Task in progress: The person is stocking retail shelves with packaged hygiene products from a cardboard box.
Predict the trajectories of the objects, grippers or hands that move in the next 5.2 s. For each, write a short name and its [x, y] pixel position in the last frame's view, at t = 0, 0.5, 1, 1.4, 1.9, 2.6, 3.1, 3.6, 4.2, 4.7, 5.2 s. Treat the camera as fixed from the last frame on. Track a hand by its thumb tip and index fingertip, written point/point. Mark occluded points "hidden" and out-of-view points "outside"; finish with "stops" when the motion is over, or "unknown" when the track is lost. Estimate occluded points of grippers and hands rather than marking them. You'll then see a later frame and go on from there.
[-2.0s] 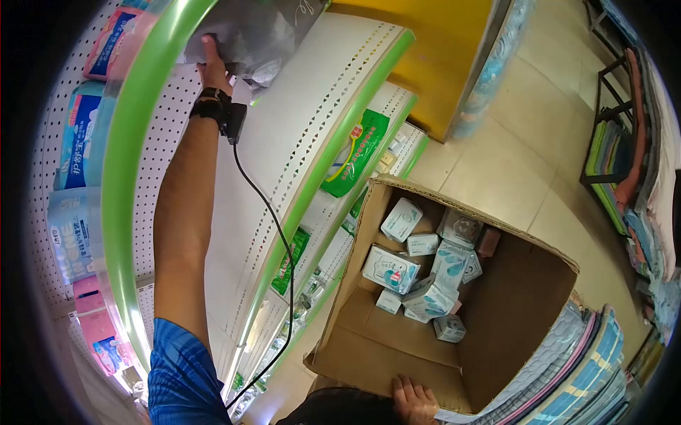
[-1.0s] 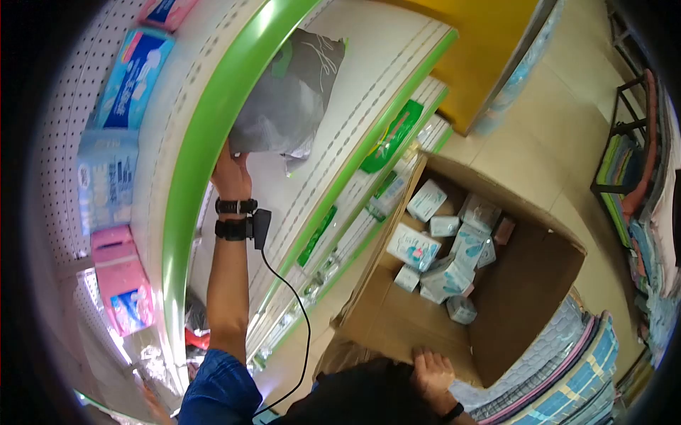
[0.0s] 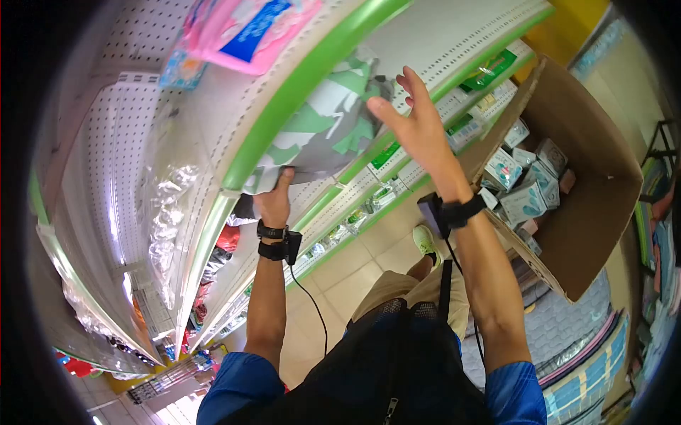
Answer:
gray and green plastic-wrapped package: [319, 122] [286, 153] [302, 148] [308, 139] [312, 140] [284, 166] [269, 180] hidden hidden [233, 223] [233, 223]
left hand: [290, 167]/[279, 157] [278, 178]/[253, 161] [241, 173]/[235, 164] [250, 159]/[246, 150] [278, 187]/[265, 154] [255, 192]/[250, 179] [217, 200]/[222, 194] [221, 186]/[220, 182] [263, 178]/[260, 175] [277, 219]/[278, 216] [369, 331]/[371, 328]
right hand: [373, 101]/[409, 71] [335, 74]/[348, 50] [337, 62]/[335, 60] [335, 31]/[336, 26] [330, 77]/[335, 78] [272, 128]/[289, 116] [240, 163]/[242, 139] [249, 137]/[254, 118] [407, 241]/[410, 228] [519, 272]/[539, 244] [528, 256]/[533, 241]

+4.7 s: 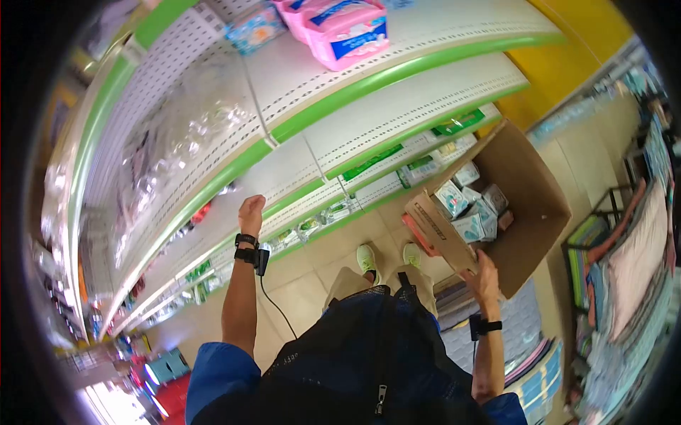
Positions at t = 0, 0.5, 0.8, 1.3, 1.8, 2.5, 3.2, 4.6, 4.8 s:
white and teal rectangular sanitary pad pack: [450, 199] [450, 199] [450, 199] [450, 199] [450, 199] [450, 199] [450, 199] [491, 158] [479, 161]
left hand: [261, 196]/[261, 194] [318, 321]/[320, 319] [327, 344]/[331, 344] [315, 324]/[319, 328] [311, 324]/[312, 332] [321, 289]/[322, 295] [456, 209]/[443, 207] [486, 160]/[468, 153] [462, 144]/[429, 133]
right hand: [462, 268]/[479, 248] [469, 258]/[474, 248] [467, 256]/[477, 245] [469, 261]/[480, 247] [485, 263]/[488, 256] [493, 260]/[497, 255] [467, 207]/[477, 190] [516, 184]/[539, 143] [507, 184]/[526, 139]

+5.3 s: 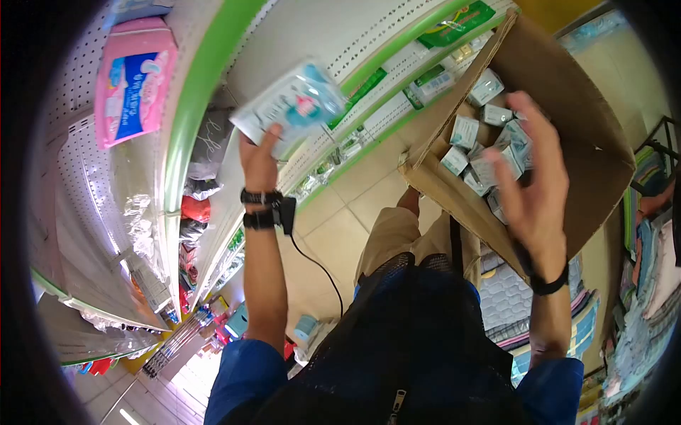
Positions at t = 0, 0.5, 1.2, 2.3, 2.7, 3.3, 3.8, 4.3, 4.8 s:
white and teal rectangular sanitary pad pack: [289, 108] [265, 62] [241, 56] [246, 49] stops
white and teal rectangular sanitary pad pack: [516, 143] [516, 143] [516, 143] [518, 140] [515, 131] [563, 131] [472, 154] [278, 109] [255, 67]
left hand: [277, 124]/[263, 107] [265, 80]/[239, 56] [228, 67]/[210, 60] [253, 122]/[244, 102] [301, 157]/[292, 139] [416, 162]/[415, 142] [447, 171]/[422, 102] [274, 127]/[246, 87] [253, 79]/[233, 53]
right hand: [497, 151]/[517, 103] [507, 133]/[512, 114] [518, 140]/[523, 129] [512, 135]/[525, 148] [509, 130]/[527, 133] [557, 153]/[595, 132] [472, 223]/[483, 207] [490, 244]/[525, 208] [511, 254]/[522, 225]

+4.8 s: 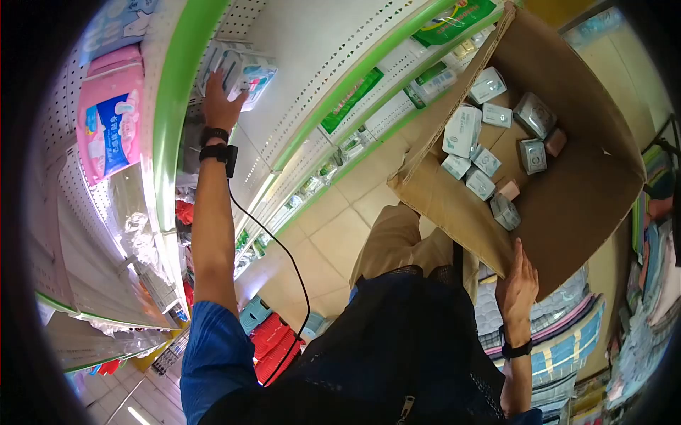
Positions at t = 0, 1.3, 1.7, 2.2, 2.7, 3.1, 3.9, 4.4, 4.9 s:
white and teal rectangular sanitary pad pack: [462, 132] [462, 132] [462, 132] [462, 132] [472, 107] [532, 99] [298, 146] [252, 100] [253, 98]
left hand: [243, 90]/[220, 66] [356, 161]/[339, 123] [451, 164]/[456, 159] [430, 145]/[433, 136] [432, 154]/[430, 145] [431, 152]/[416, 134] [301, 171]/[278, 132] [255, 118]/[225, 93] [257, 118]/[225, 91]
right hand: [508, 268]/[521, 238] [522, 247]/[527, 240] [512, 252]/[524, 222] [490, 95]/[483, 68] [489, 101]/[477, 88] [557, 111]/[553, 94] [446, 180]/[434, 151] [553, 131]/[542, 129] [561, 138]/[556, 138]

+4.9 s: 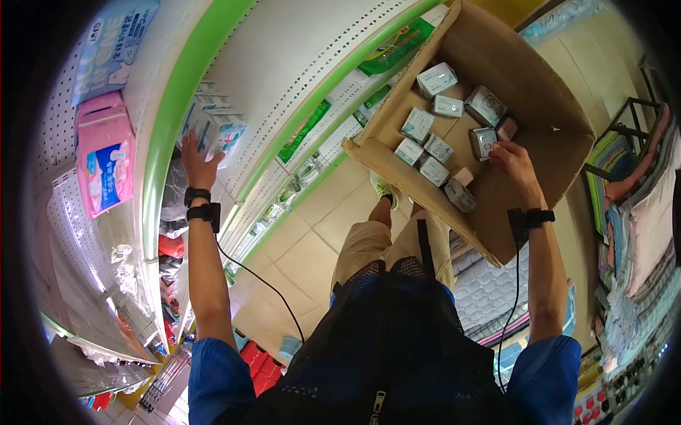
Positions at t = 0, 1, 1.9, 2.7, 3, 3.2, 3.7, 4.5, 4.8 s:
white and teal rectangular sanitary pad pack: [216, 133] [222, 132] [224, 127] [227, 125] [225, 129] [209, 146] stops
white and teal square sanitary pad pack: [485, 106] [483, 103] [464, 118] [442, 121] [446, 121] [462, 111] [451, 117] [410, 143] [403, 140]
left hand: [221, 151]/[192, 126] [217, 152]/[194, 131] [217, 152]/[193, 131] [219, 152]/[195, 130] [218, 153]/[191, 131] [226, 160]/[194, 143] [382, 220]/[362, 129] [361, 213]/[334, 130] [339, 197]/[334, 134]
right hand: [496, 143]/[493, 144] [472, 94]/[502, 110] [464, 121]/[482, 110] [443, 116]/[457, 106] [447, 115]/[454, 111] [475, 100]/[475, 99] [546, 122]/[492, 90] [526, 153]/[459, 105] [497, 125]/[439, 109]

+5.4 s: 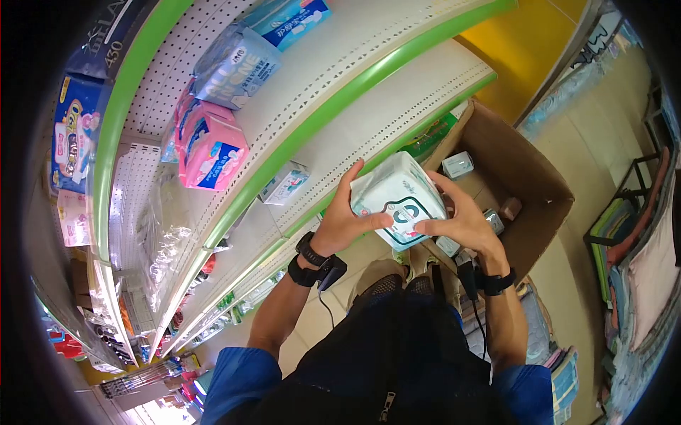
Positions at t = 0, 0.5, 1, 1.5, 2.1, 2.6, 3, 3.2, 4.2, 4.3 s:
white and teal square sanitary pad pack: [399, 201] [366, 170] [311, 129] [297, 125] [300, 116] [301, 113] [303, 113] hidden hidden hidden
white and teal square sanitary pad pack: [458, 165] [458, 165] [458, 165] [458, 165] [456, 163] [465, 165] [471, 175] [486, 173] [363, 137] [340, 131]
left hand: [392, 218]/[362, 160] [361, 193]/[346, 142] [327, 146]/[317, 125] [310, 129]/[280, 118] [312, 125]/[275, 115] [315, 119]/[283, 111] [319, 111]/[291, 102] [328, 117]/[299, 103] [355, 151]/[335, 113] [337, 143]/[322, 109]
right hand: [419, 226]/[426, 174] [393, 192]/[396, 151] [477, 193]/[481, 179] [475, 186]/[479, 188] [448, 165]/[457, 150] [455, 165]/[470, 159] [480, 166]/[481, 169] [499, 169]/[501, 167] [466, 191]/[463, 177] [475, 194]/[470, 183]

